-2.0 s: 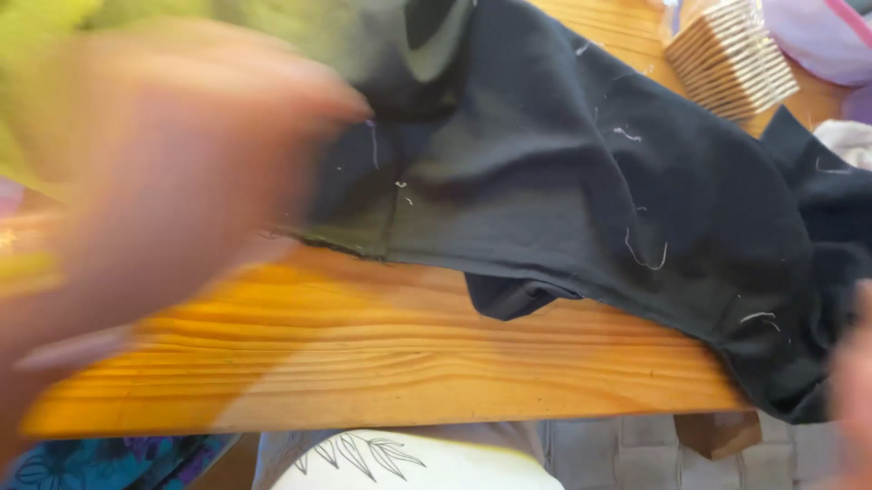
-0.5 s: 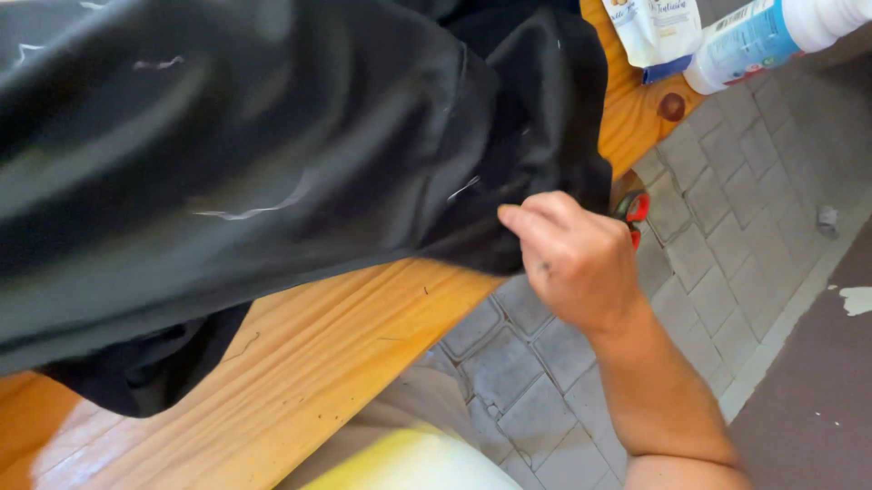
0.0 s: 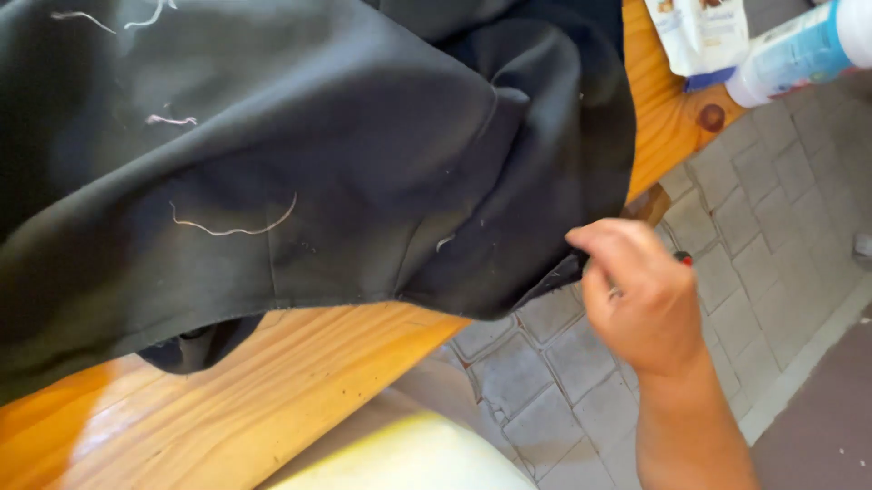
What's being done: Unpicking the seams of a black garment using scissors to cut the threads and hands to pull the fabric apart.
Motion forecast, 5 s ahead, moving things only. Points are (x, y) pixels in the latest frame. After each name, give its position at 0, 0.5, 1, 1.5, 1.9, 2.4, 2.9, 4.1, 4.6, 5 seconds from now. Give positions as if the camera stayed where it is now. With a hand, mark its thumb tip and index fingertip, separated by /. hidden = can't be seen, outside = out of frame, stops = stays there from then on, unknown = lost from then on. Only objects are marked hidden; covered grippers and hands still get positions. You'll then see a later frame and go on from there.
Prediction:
black garment: (300, 170) (343, 175) (336, 180) (249, 108) (204, 72) (158, 154) (27, 227) (73, 324) (114, 327) outside
scissors with red and black handles: (679, 261) (610, 295) (642, 319) (683, 252) (628, 253) (609, 234) (581, 284) (487, 235) (493, 257) (472, 255)
right hand: (603, 250)/(565, 238) (594, 213)/(617, 216) (618, 211)/(635, 212) (572, 161)/(611, 124) (528, 227)/(507, 203) (582, 216)/(558, 202) (547, 250)/(521, 248) (347, 207)/(324, 160) (361, 247)/(351, 217) (374, 256)/(344, 235)

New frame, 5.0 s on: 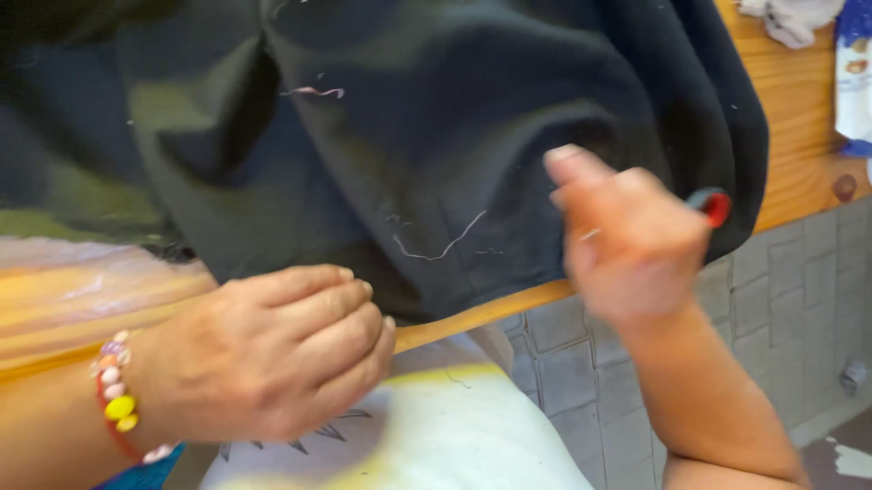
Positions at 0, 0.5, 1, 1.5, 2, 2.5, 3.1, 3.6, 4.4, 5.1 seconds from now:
black garment: (368, 143) (377, 127) (392, 94) (412, 59) (412, 65) (425, 45) (442, 57) (434, 35) (372, 69) (380, 82)
scissors with red and black handles: (695, 211) (673, 235) (680, 234) (729, 252) (673, 225) (656, 271) (695, 231) (733, 211) (645, 209) (773, 254)
left hand: (389, 357)/(383, 337) (406, 332)/(426, 307) (515, 279)/(491, 256) (530, 195)/(550, 219) (537, 196)/(556, 216) (554, 182)/(531, 111) (558, 204)/(565, 207) (580, 224)/(582, 234) (518, 210)/(522, 220) (508, 208)/(519, 214)
right hand: (576, 186)/(560, 157) (523, 260)/(539, 209) (619, 224)/(613, 214) (635, 166)/(624, 183) (587, 208)/(560, 210) (640, 208)/(608, 208) (696, 180)/(676, 183) (659, 218)/(610, 207) (546, 199)/(539, 204) (625, 220)/(600, 177)

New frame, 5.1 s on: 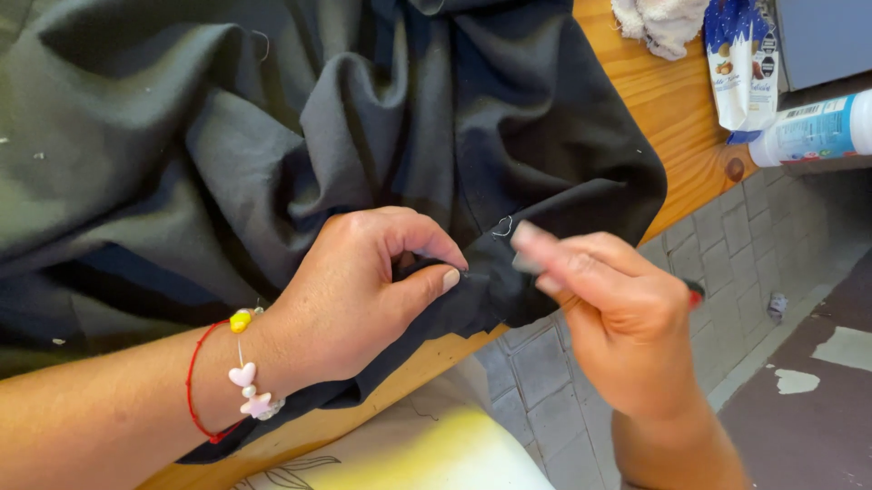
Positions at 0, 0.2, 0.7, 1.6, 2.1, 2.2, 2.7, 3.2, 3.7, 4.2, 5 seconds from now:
scissors with red and black handles: (681, 291) (503, 289) (567, 297) (558, 300) (583, 294) (576, 295) (486, 298) (552, 297) (535, 296) (519, 296) (538, 288)
left hand: (448, 275)/(460, 278) (448, 276)/(460, 283) (453, 298)/(461, 295) (455, 298)/(461, 298) (455, 294)/(460, 294) (459, 291)/(463, 291) (440, 293)/(454, 300) (446, 296)/(456, 301) (442, 304)/(445, 313) (453, 296)/(452, 304) (453, 297)/(458, 295)
right hand: (557, 268)/(526, 237) (510, 287)/(481, 272) (505, 305)/(510, 307) (489, 303)/(502, 310) (504, 291)/(494, 281) (506, 295)/(491, 283) (491, 305)/(484, 303) (477, 301)/(491, 307) (547, 243)/(537, 262) (463, 304)/(485, 310) (478, 299)/(481, 282)

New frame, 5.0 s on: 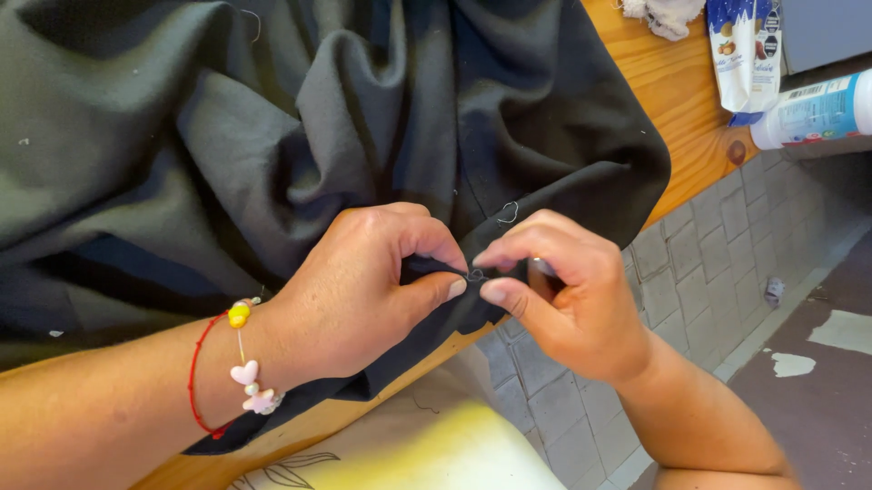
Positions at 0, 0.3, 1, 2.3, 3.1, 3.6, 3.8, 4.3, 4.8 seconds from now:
black garment: (300, 170) (297, 170) (297, 170) (322, 180) stops
scissors with red and black handles: (542, 269) (541, 277) (584, 305) (616, 260) (555, 266) (667, 300) (639, 282) (618, 301) (610, 306)
left hand: (456, 281)/(461, 279) (457, 282)/(454, 284) (468, 291)/(444, 280) (474, 308)/(477, 316) (476, 304)/(475, 308) (471, 306)/(469, 305) (469, 301)/(466, 303) (466, 305)/(457, 307) (468, 300)/(460, 297)
right hand: (481, 282)/(484, 264) (489, 265)/(485, 276) (528, 285)/(549, 309) (520, 234)/(494, 188) (523, 241)/(525, 261) (545, 246)/(568, 154) (563, 261)/(526, 260) (518, 283)/(521, 283) (511, 295)/(507, 277)

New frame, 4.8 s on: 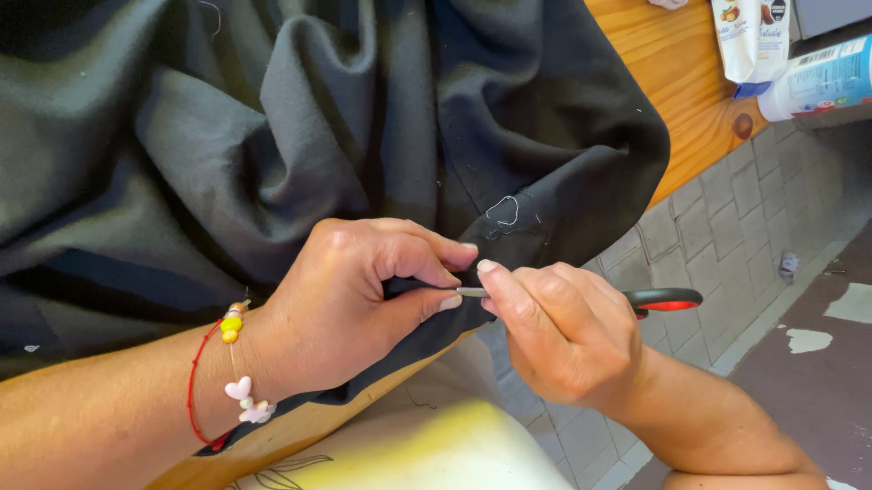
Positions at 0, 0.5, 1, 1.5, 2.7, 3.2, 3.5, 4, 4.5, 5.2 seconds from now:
scissors with red and black handles: (599, 297) (545, 296) (546, 268) (548, 281) (583, 282) (600, 262) (600, 293) (524, 337) (570, 297) (498, 361)
left hand: (452, 295)/(444, 293) (454, 291)/(459, 295) (445, 294)/(459, 306) (460, 283)/(472, 297) (460, 295)/(473, 307) (461, 299)/(463, 307) (455, 292)/(465, 301) (465, 298)/(470, 313) (462, 279)/(472, 282) (457, 285)/(453, 296)
right hand: (497, 289)/(491, 270) (475, 303)/(473, 285) (508, 257)/(498, 271) (498, 268)/(495, 282) (488, 285)/(487, 284) (523, 252)/(510, 258) (532, 304)/(495, 274) (485, 314)/(498, 320) (480, 278)/(497, 281) (538, 384)/(521, 384)

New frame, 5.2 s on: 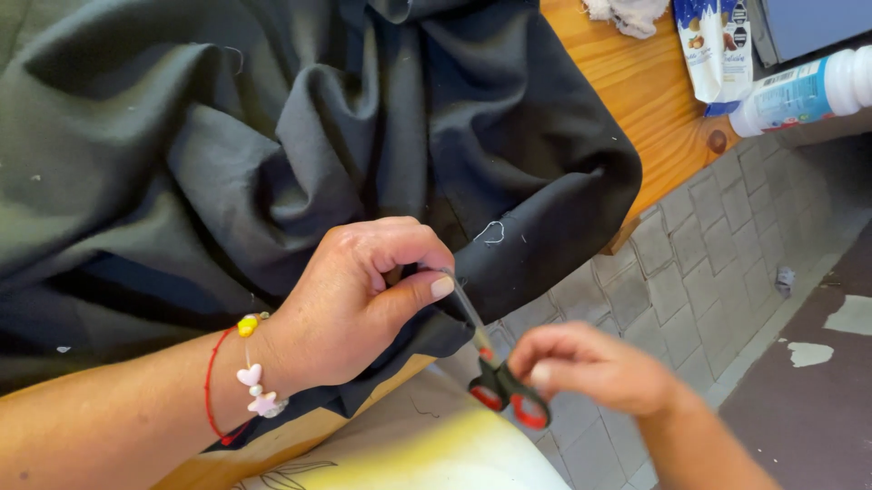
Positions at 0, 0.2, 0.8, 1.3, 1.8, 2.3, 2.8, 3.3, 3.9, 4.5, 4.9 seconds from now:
black garment: (286, 184) (293, 182) (295, 176) (234, 187) (201, 181) (137, 179) (58, 173) (27, 179) (120, 185) (53, 169) (177, 188)
scissors with red and black handles: (488, 354) (473, 357) (566, 327) (452, 253) (441, 252) (500, 242) (488, 316) (583, 292) (548, 251) (531, 252) (538, 258)
left hand: (446, 279)/(442, 289) (451, 284)/(444, 298) (458, 274)/(457, 269) (468, 257)/(435, 295) (456, 256)/(409, 296) (446, 255)/(447, 274) (415, 213)/(434, 244) (495, 318)/(458, 313) (442, 238)/(446, 241) (464, 260)/(472, 252) (453, 249)/(452, 251)
right hand: (528, 379)/(513, 381) (486, 408)/(473, 383) (582, 411)/(528, 341) (504, 313)/(502, 256) (420, 222)/(405, 217) (489, 183)/(498, 192) (440, 317)/(431, 277) (551, 243)/(533, 254) (509, 214)/(478, 193) (489, 241)/(483, 238) (473, 264)/(463, 223)

